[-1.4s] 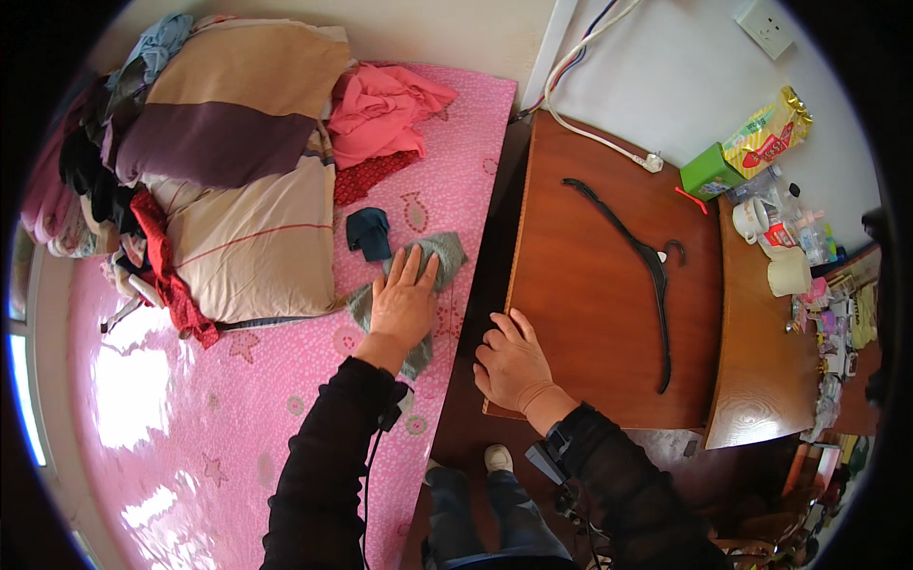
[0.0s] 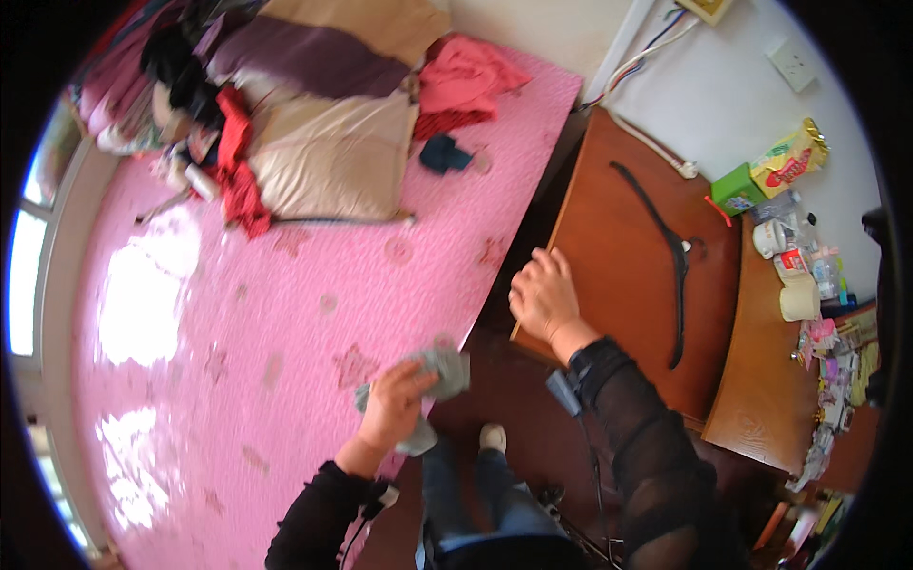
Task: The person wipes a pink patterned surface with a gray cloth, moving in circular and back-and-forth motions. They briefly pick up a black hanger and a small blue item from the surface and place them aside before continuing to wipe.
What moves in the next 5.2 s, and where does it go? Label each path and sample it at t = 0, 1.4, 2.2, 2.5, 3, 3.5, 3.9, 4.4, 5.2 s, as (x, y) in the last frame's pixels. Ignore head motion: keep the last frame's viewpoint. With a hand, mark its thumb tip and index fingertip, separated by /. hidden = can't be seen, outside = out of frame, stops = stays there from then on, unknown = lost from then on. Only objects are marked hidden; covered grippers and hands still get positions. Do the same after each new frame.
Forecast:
gray cloth: (428, 385) (350, 559) (341, 545) (310, 501) (299, 458) (292, 424) (328, 404) (303, 546) (332, 490)
left hand: (414, 393)/(430, 369) (319, 555)/(326, 515) (319, 551)/(319, 524) (300, 494)/(292, 474) (303, 465)/(282, 444) (294, 430)/(276, 402) (337, 414)/(330, 385) (315, 550)/(292, 537) (352, 496)/(335, 476)
right hand: (513, 292)/(520, 286) (582, 431)/(600, 429) (550, 446)/(560, 426) (567, 436)/(576, 421) (594, 448)/(605, 444) (609, 495)/(616, 493) (604, 489)/(612, 486) (596, 452)/(604, 446) (624, 450)/(631, 446)

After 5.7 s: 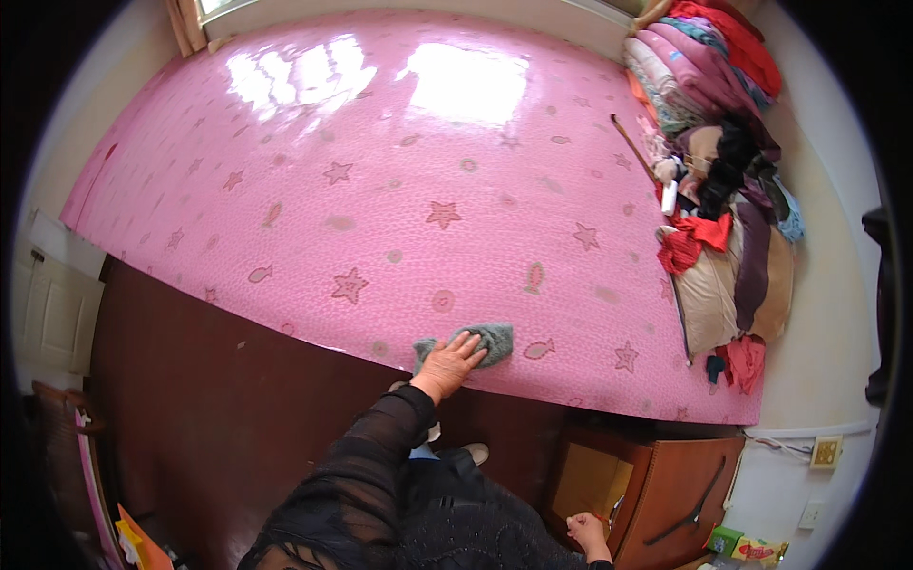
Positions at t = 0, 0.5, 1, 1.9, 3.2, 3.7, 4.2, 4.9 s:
gray cloth: (471, 346) (281, 303) (341, 240) (288, 267) (519, 345) (325, 286) (422, 280) (340, 290)
left hand: (461, 368)/(482, 350) (283, 311)/(287, 290) (353, 247)/(347, 227) (290, 280)/(294, 260) (502, 366)/(527, 358) (333, 301)/(333, 280) (445, 308)/(433, 275) (334, 314)/(343, 296)
right hand: (567, 519)/(570, 523) (541, 477)/(546, 479) (530, 501)/(536, 506) (528, 476)/(533, 479) (568, 498)/(571, 503) (585, 468)/(589, 471) (581, 473)/(585, 475) (532, 462)/(538, 462)

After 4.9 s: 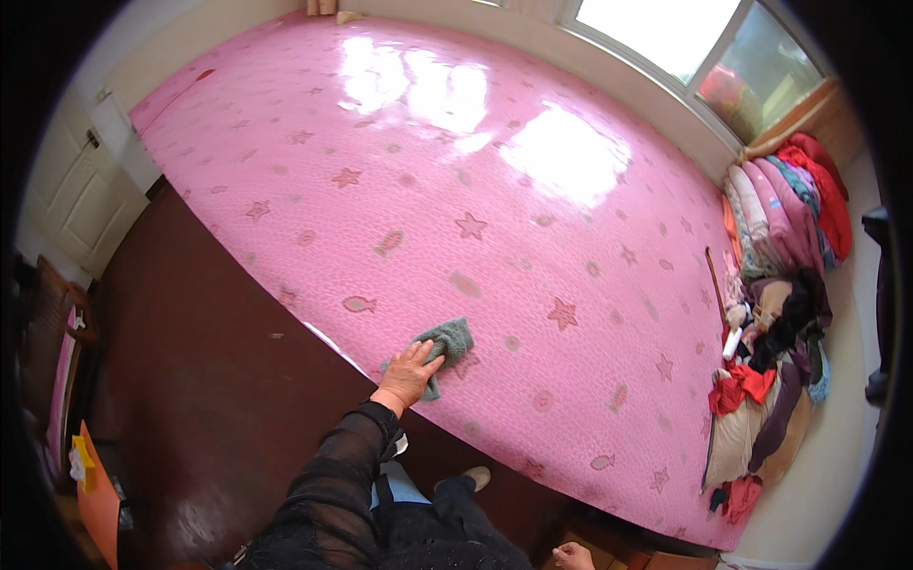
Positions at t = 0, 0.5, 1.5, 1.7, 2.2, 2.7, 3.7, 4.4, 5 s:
gray cloth: (439, 351) (292, 386) (337, 499) (327, 466) (361, 311) (390, 299) (432, 205) (401, 188) (496, 290)
left hand: (425, 373)/(441, 358) (293, 388)/(289, 375) (330, 500)/(326, 496) (320, 467)/(312, 455) (358, 327)/(358, 300) (378, 314)/(392, 307) (435, 219)/(441, 212) (394, 196)/(404, 177) (489, 304)/(504, 299)
right hand: (553, 549)/(556, 549) (524, 491)/(529, 490) (534, 408)/(540, 408) (563, 429)/(565, 434) (546, 440)/(554, 441) (507, 437)/(515, 442) (489, 533)/(488, 536) (494, 519)/(493, 524) (489, 508)/(488, 512)

